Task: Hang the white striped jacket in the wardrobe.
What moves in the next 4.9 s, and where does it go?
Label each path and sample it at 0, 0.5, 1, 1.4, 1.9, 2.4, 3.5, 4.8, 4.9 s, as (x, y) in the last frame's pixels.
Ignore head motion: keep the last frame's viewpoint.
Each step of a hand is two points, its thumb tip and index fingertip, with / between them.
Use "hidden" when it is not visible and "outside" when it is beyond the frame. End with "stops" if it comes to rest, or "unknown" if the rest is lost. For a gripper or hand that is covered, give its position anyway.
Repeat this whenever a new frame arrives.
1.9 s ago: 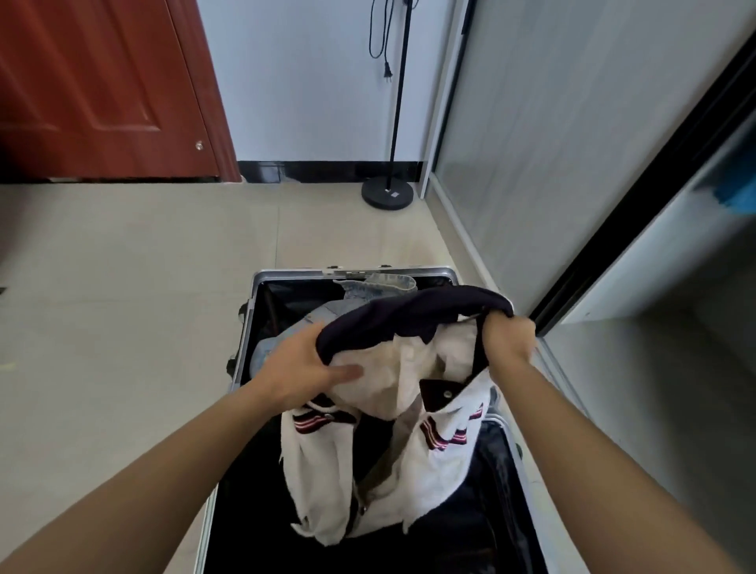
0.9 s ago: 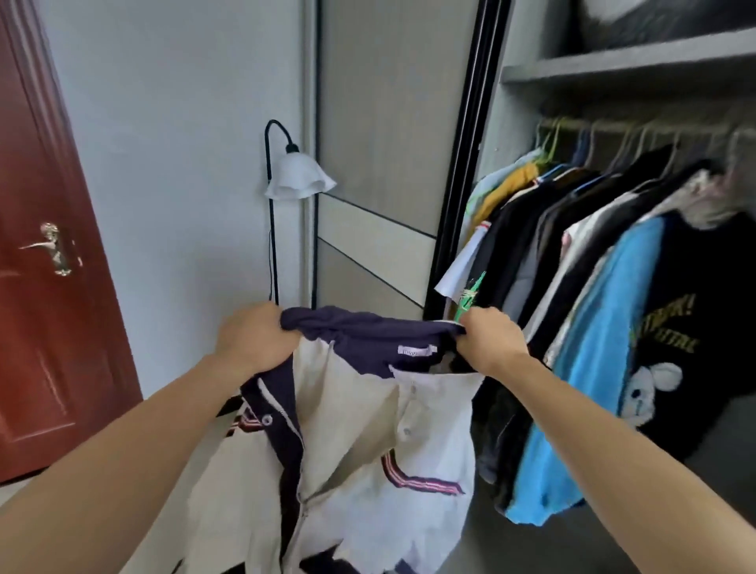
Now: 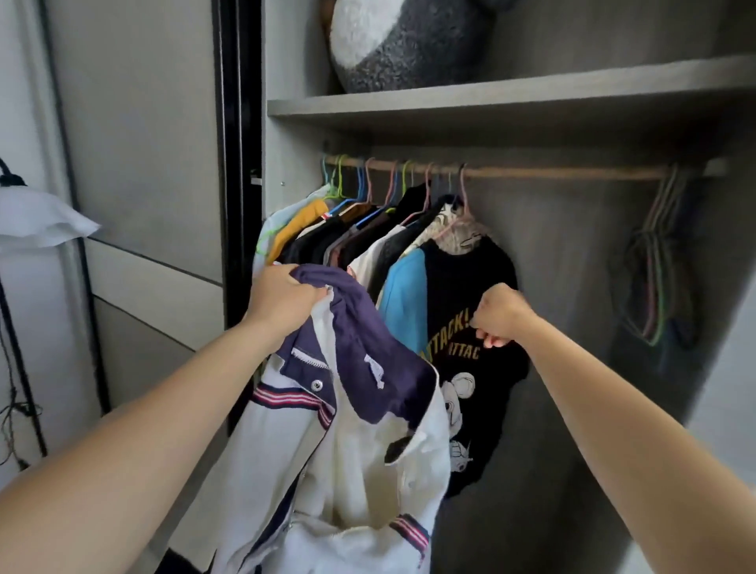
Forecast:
white striped jacket with navy collar: (343, 438) (373, 410) (365, 405) (355, 412) (328, 474) (223, 569) outside outside outside
pink hanger: (650, 266) (650, 266) (645, 210) (592, 219) (479, 325) (401, 466) outside outside outside
left hand: (322, 286)/(321, 285) (367, 284)/(357, 287) (359, 285)/(349, 287) (347, 290)/(336, 297) (318, 311)/(292, 322) (239, 344)/(211, 349) outside outside outside
right hand: (475, 319)/(478, 326) (631, 236)/(628, 234) (635, 245)/(623, 250) (580, 227)/(607, 221) (496, 282)/(503, 303) (391, 401)/(429, 421) (56, 560)/outside (226, 515)/(215, 507) (216, 512)/(211, 507)

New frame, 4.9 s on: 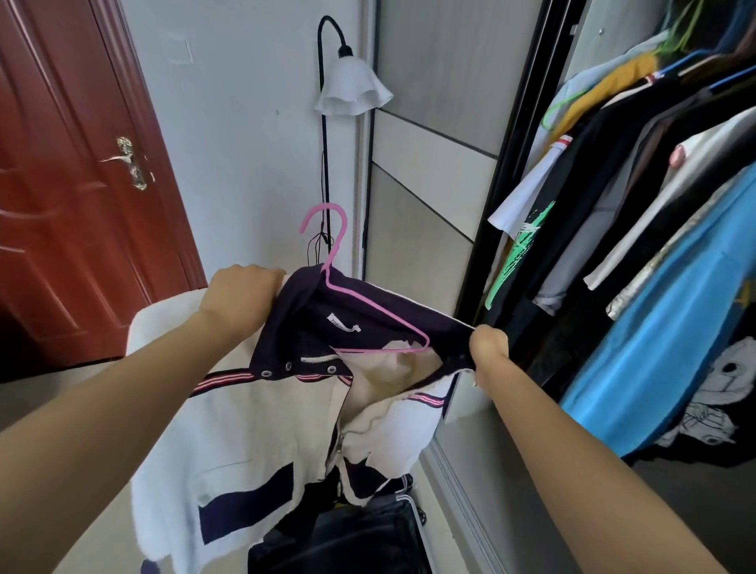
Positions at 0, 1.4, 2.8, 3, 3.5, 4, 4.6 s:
white striped jacket with navy collar: (295, 414) (370, 417) outside outside outside outside outside
pink hanger: (346, 308) (379, 256) outside outside outside outside outside
left hand: (266, 283)/(269, 283) (279, 284)/(276, 292) (673, 409)/(720, 369) outside outside outside outside
right hand: (472, 343)/(464, 339) (420, 275)/(467, 279) outside outside outside outside outside

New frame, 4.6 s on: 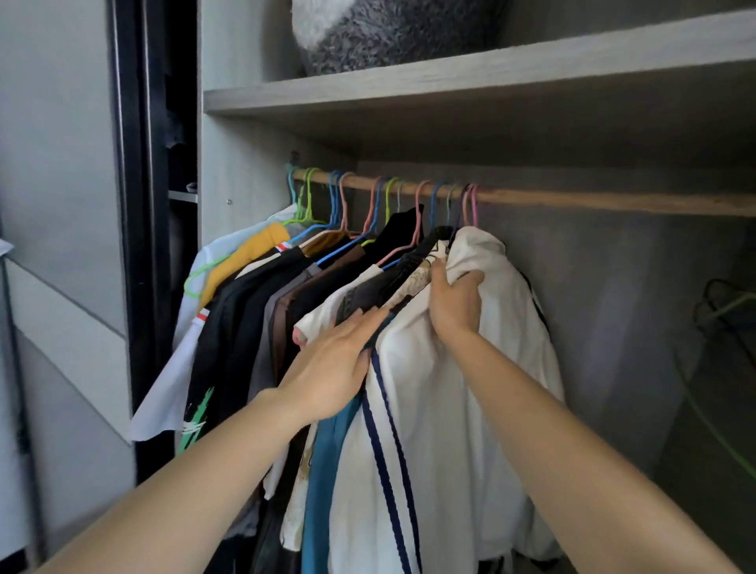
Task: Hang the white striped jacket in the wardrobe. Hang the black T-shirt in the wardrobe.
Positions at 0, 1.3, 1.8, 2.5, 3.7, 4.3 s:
white striped jacket with navy collar: (443, 408) hidden hidden hidden (468, 474) (468, 474)
left hand: (369, 343)/(388, 297) outside outside outside unknown
right hand: (442, 262)/(461, 278) outside outside outside unknown

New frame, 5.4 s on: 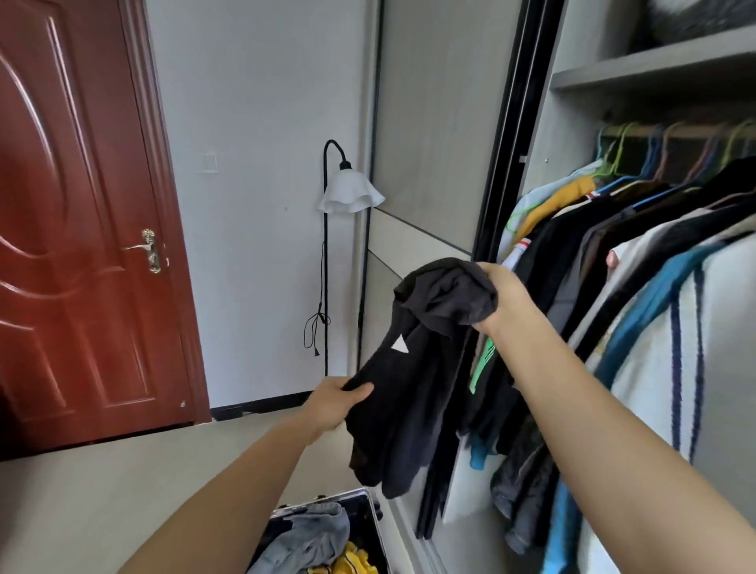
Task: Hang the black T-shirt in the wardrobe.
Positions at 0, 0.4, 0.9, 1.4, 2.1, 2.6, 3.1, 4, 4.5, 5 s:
black T-shirt: (413, 367) (413, 422) (575, 468) (646, 441) (636, 410) (615, 424) (553, 450) (427, 471) (407, 470) (463, 494)
green hanger: hidden hidden outside outside outside outside outside (565, 313) (494, 353) (505, 351)
left hand: (373, 387)/(375, 398) (412, 308)/(409, 316) (605, 291)/(584, 309) (742, 288)/(719, 300) (718, 287)/(719, 300) (678, 286)/(657, 296) (600, 324)/(577, 319) (455, 326)/(456, 319) (347, 323)/(347, 330) (354, 331)/(364, 327)
right hand: (462, 273)/(458, 273) (563, 324)/(561, 323) (715, 394)/(711, 395) outside outside outside outside (580, 312)/(581, 361) (520, 345)/(551, 395) (478, 337)/(525, 367)

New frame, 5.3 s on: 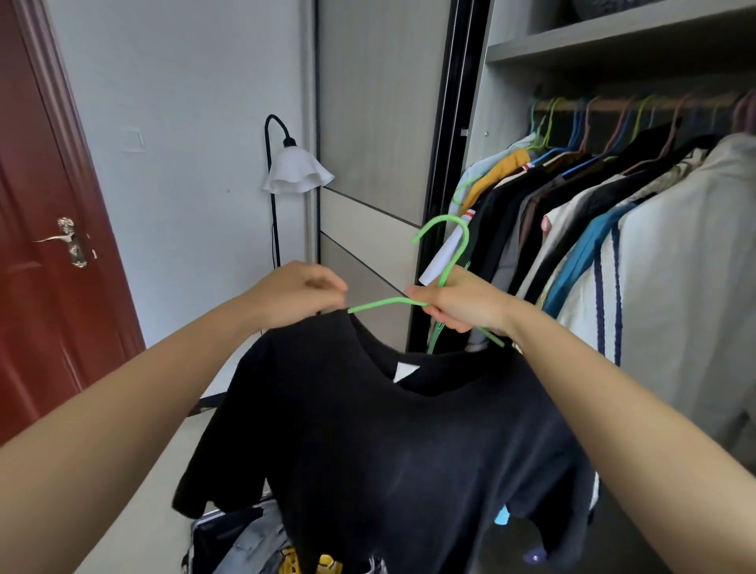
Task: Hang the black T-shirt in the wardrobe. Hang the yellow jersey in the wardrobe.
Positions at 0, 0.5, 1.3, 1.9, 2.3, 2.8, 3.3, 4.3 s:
black T-shirt: (390, 444) (383, 435) (675, 530) (711, 386) (741, 326) (702, 339) (708, 326) hidden
green hanger: (425, 303) (385, 268) (587, 294) outside outside outside outside hidden
left hand: (346, 298)/(352, 294) (321, 278)/(319, 302) (542, 366)/(537, 345) (669, 250)/(670, 213) (633, 223)/(659, 185) (628, 218)/(665, 185) (584, 277)/(592, 240) (194, 489)/(200, 473)
right hand: (406, 286)/(440, 309) (445, 329)/(445, 332) (614, 326)/(641, 348) outside outside (721, 193)/(723, 205) (647, 214)/(659, 195) (264, 472)/(277, 453)

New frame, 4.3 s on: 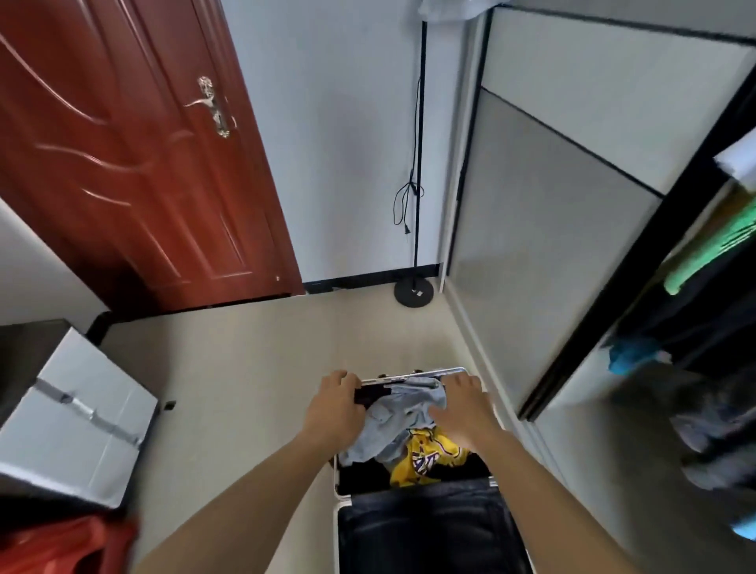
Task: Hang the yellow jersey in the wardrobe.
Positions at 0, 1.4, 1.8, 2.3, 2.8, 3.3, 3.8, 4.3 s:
yellow Lakers jersey: (428, 456) (429, 449) (419, 438) (387, 386) (449, 345) (442, 350) (460, 336) (502, 260)
left hand: (356, 400)/(359, 381) (416, 476)/(410, 451) (402, 405)/(412, 411) (369, 267)/(377, 279) (461, 323)/(442, 311) (460, 83)/(471, 128) (395, 186)/(398, 223) (456, 293)/(440, 304)
right hand: (430, 399)/(441, 377) (423, 444)/(416, 447) (436, 399)/(435, 413) (461, 254)/(453, 270) outside/(450, 15) (486, 316)/(487, 301) (539, 107)/(538, 85) (612, 14)/outside

